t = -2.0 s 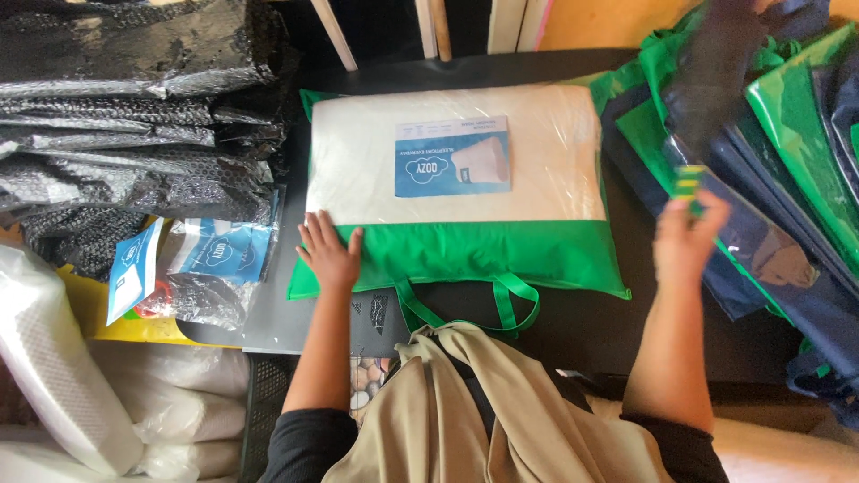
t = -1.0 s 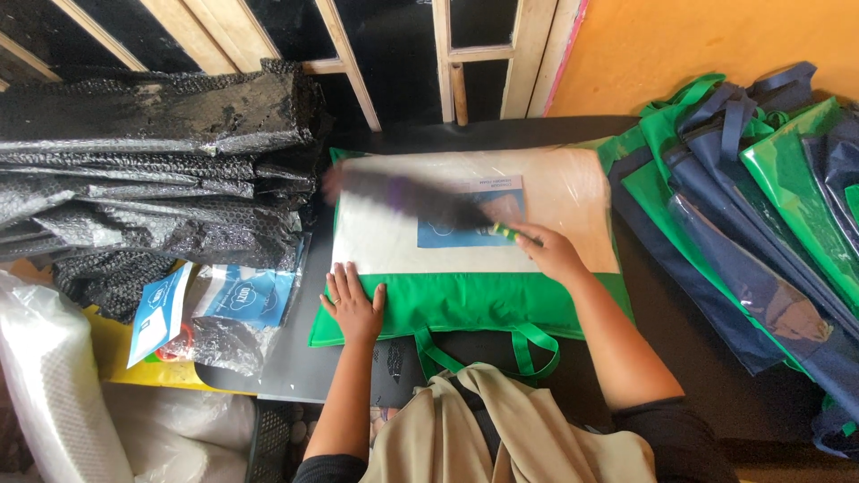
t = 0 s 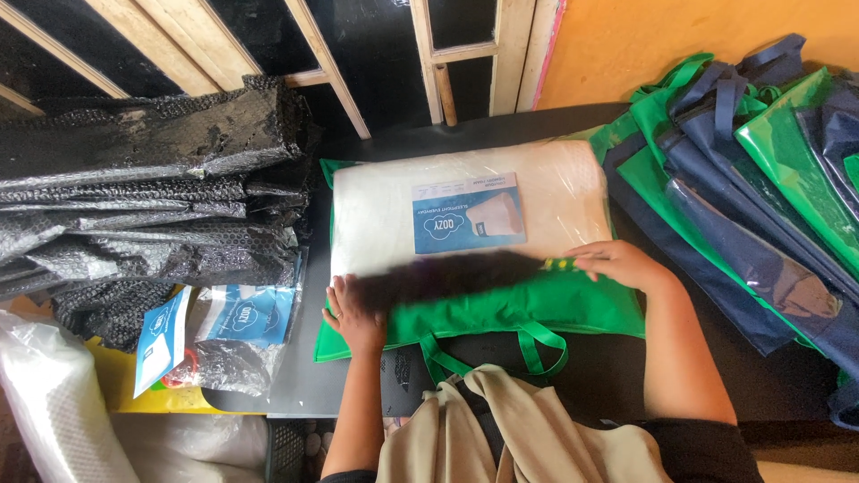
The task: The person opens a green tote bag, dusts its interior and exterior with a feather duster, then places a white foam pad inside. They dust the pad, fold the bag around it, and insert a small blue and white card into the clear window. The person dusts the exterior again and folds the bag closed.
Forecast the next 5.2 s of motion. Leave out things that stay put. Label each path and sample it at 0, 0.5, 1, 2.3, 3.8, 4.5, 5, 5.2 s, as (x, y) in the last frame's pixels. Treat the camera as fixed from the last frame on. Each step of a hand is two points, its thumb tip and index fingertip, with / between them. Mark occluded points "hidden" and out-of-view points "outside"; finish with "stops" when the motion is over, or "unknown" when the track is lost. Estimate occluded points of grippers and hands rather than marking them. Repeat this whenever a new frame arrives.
green tote bag with white foam pad inside: (475, 241) (475, 241) (475, 241) (475, 241) (492, 254) (460, 216) (470, 243) (466, 240)
dark feather duster with green-yellow handle: (470, 274) (477, 292) (485, 254) (605, 222) (671, 252) (671, 252) (671, 252) (660, 238)
left hand: (385, 304)/(348, 277) (380, 296)/(348, 276) (384, 296)/(348, 276) (379, 295)/(346, 277) (278, 293)/(279, 280) (351, 293)/(329, 273) (342, 302)/(324, 309) (341, 304)/(323, 311)
right hand: (579, 263)/(568, 254) (586, 281)/(574, 276) (605, 276)/(592, 264) (701, 294)/(694, 282) (698, 264)/(706, 268) (593, 271)/(619, 253) (662, 330)/(710, 327) (676, 348)/(702, 337)

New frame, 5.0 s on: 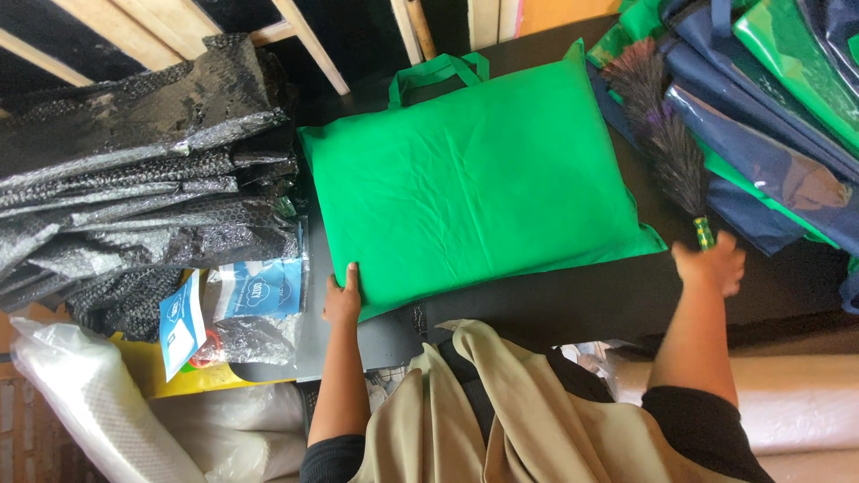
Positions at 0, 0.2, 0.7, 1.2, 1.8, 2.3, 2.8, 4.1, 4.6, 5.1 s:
dark feather duster with green-yellow handle: (674, 154) (668, 150) (642, 105) (428, 152) (446, 135) (425, 149) (511, 167) (555, 132) (672, 111) (662, 112)
left hand: (352, 264)/(336, 274) (352, 266)/(335, 276) (352, 266)/(340, 275) (360, 265)/(349, 276) (359, 264)/(349, 275) (355, 265)/(337, 271) (403, 256)/(375, 230) (401, 267)/(371, 249) stops
right hand: (674, 246)/(722, 236) (689, 263)/(714, 248) (655, 210)/(662, 194) (526, 204)/(520, 187) (516, 202)/(513, 184) (514, 210)/(510, 194) (608, 218)/(601, 206) (664, 197)/(651, 181) (732, 201)/(727, 186) (720, 195)/(715, 179)

